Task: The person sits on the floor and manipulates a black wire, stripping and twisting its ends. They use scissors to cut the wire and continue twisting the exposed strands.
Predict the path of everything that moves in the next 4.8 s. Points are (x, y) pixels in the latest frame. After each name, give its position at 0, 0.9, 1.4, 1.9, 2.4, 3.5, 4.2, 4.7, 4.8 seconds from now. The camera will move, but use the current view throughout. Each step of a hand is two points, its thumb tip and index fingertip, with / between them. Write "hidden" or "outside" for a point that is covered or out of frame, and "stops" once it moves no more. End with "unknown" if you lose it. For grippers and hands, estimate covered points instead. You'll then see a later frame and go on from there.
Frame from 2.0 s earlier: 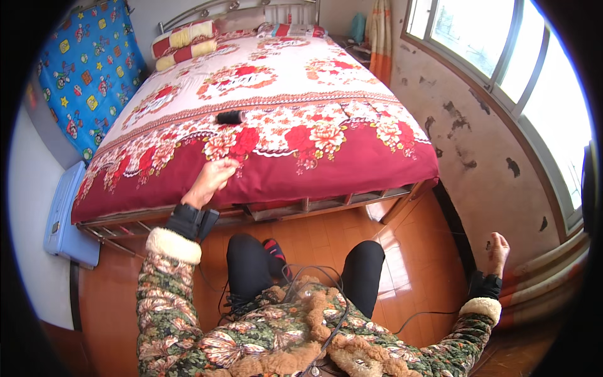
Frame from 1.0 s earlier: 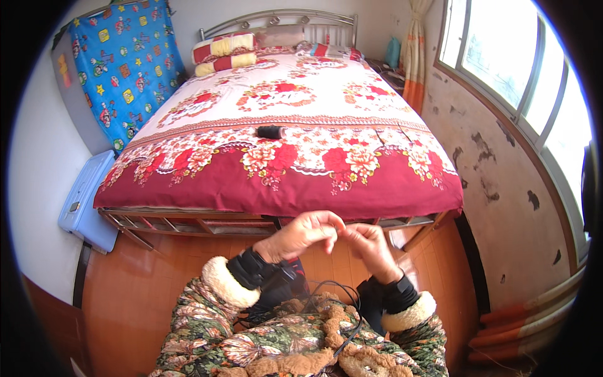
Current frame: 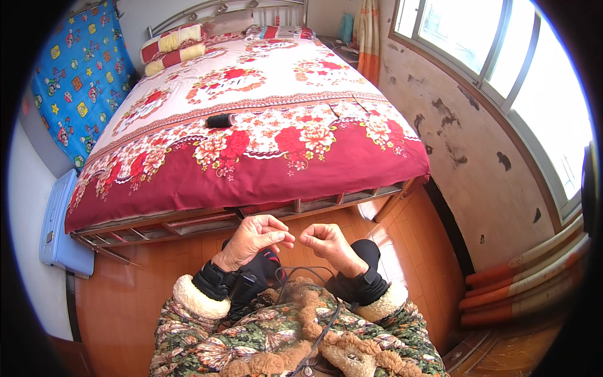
thin black wire: (297, 239) (292, 230) (309, 230) (309, 236) (305, 238) (311, 238) (309, 245) (309, 222) (308, 219)
left hand: (283, 233)/(285, 231) (259, 219)/(263, 219) (286, 230)/(292, 224) (299, 233)/(303, 235) (300, 232)/(305, 236) (307, 237)/(313, 237) (304, 247)/(307, 252) (257, 222)/(260, 225) (252, 217)/(256, 220)
right hand: (302, 237)/(301, 242) (316, 231)/(316, 236) (322, 229)/(323, 234) (318, 235)/(319, 240) (306, 240)/(306, 243) (309, 239)/(311, 246) (312, 243)/(312, 242) (364, 224)/(362, 226) (368, 219)/(368, 222)

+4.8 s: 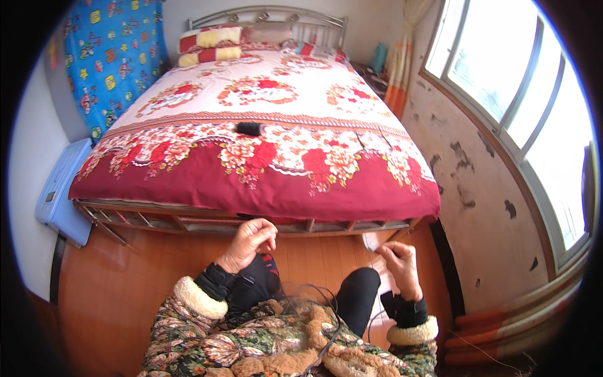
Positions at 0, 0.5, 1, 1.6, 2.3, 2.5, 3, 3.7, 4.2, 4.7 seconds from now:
thin black wire: (325, 239) (346, 245) (334, 232) (390, 208) (471, 228) (451, 220) (370, 206) (359, 201) (372, 187) (397, 200)
left hand: (272, 228)/(274, 232) (338, 251)/(339, 257) (299, 226)/(303, 231) (321, 235)/(325, 237) (395, 272)/(392, 276) (363, 229)/(361, 233) (227, 124)/(232, 123) (213, 145)/(216, 145) (212, 137)/(215, 136) (316, 183)/(320, 186)
right hand: (380, 249)/(379, 251) (354, 243)/(353, 244) (370, 235)/(364, 237) (454, 185)/(447, 187) (539, 187)/(530, 181) (519, 217)/(513, 216) (450, 260)/(448, 261) (473, 266)/(471, 269) (498, 261)/(497, 261) (465, 222)/(464, 223)

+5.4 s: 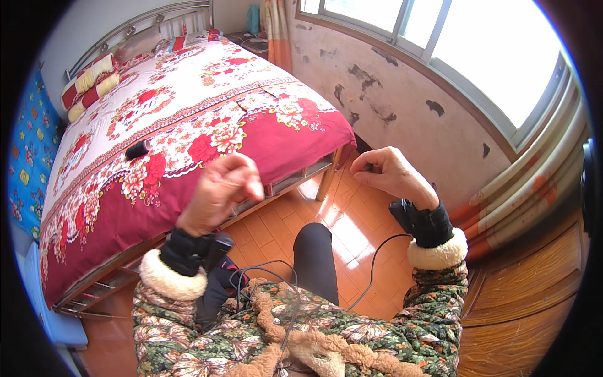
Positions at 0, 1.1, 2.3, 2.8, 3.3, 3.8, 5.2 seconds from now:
thin black wire: (303, 168) (385, 182) (385, 184) (259, 192) (257, 234) (246, 208) (263, 188)
left hand: (248, 171)/(253, 173) (97, 189)/(99, 182) (88, 199)/(91, 196) (188, 194)/(193, 195) (250, 233)/(256, 235) (166, 211)/(168, 209) (151, 215)/(154, 216)
right hand: (358, 174)/(358, 173) (413, 183)/(411, 188) (474, 201)/(474, 202) (329, 203)/(324, 199) (265, 235)/(264, 230) (324, 210)/(324, 209) (382, 174)/(380, 179)

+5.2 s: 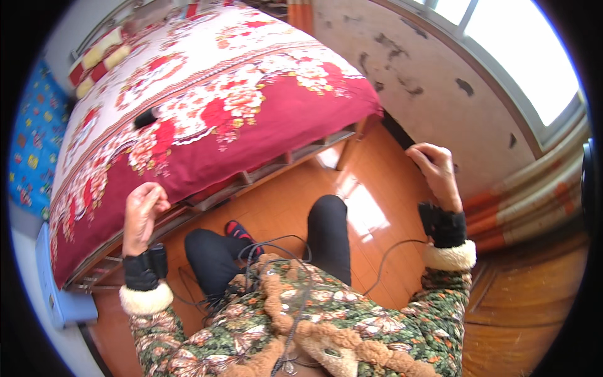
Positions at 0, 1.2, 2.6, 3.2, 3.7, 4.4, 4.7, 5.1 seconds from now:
thin black wire: (283, 158) (227, 206) (401, 140) (397, 149) (401, 152) (394, 166) (359, 169) (309, 174)
left hand: (158, 188)/(161, 189) (205, 203)/(211, 208) (111, 184)/(112, 176) (89, 192)/(93, 184) (86, 192)/(89, 184) (86, 188)/(90, 185) (100, 185)/(100, 181) (139, 173)/(144, 173)
right hand: (413, 152)/(411, 156) (248, 206)/(245, 211) (438, 141)/(433, 143) (467, 150)/(464, 149) (483, 156)/(480, 153) (496, 170)/(494, 166) (494, 188)/(492, 182) (450, 165)/(452, 158)

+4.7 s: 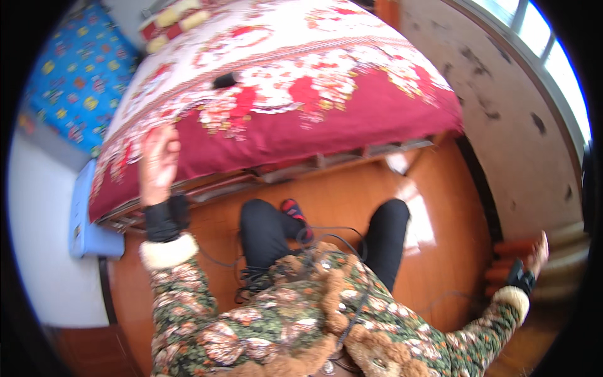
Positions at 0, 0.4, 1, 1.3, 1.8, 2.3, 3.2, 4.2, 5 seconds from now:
thin black wire: (446, 182) (400, 173) (309, 160) (330, 144) (336, 131) (356, 135) (361, 131) (346, 132) (393, 148)
left hand: (166, 133)/(166, 129) (216, 128)/(221, 130) (294, 157)/(298, 161) (274, 156)/(281, 160) (231, 152)/(236, 154) (219, 153)/(224, 155) (193, 142)/(199, 141) (179, 144)/(187, 143) (332, 141)/(336, 145)
right hand: (543, 239)/(543, 233) (513, 202)/(517, 195) (328, 161)/(322, 166) (388, 133)/(380, 137) (456, 127)/(448, 125) (499, 152)/(492, 143) (526, 176)/(524, 167) (532, 174)/(530, 163) (446, 159)/(443, 159)

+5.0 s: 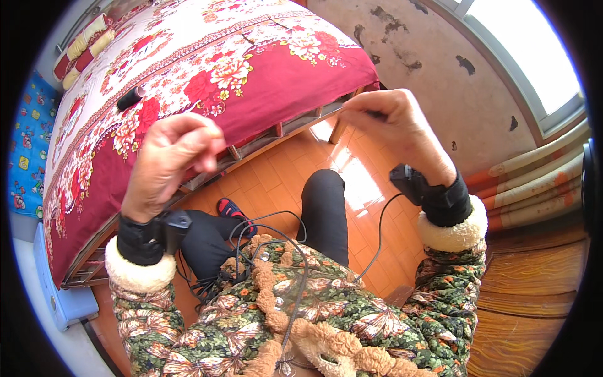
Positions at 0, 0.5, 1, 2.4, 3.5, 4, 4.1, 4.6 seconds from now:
thin black wire: (278, 121) (299, 114) (422, 134) (276, 144) (285, 140) hidden hidden hidden
left hand: (207, 134)/(215, 136) (197, 131)/(203, 132) (88, 151)/(93, 143) (89, 153)/(94, 146) (97, 154)/(100, 148) (93, 154)/(97, 147) (90, 157)/(94, 151) (76, 169)/(80, 163)
right hand: (348, 115)/(347, 116) (390, 115)/(387, 117) (473, 149)/(472, 149) (413, 167)/(414, 158) (434, 154)/(431, 157) (489, 146)/(485, 146) (496, 159)/(493, 159) (502, 195)/(499, 193)

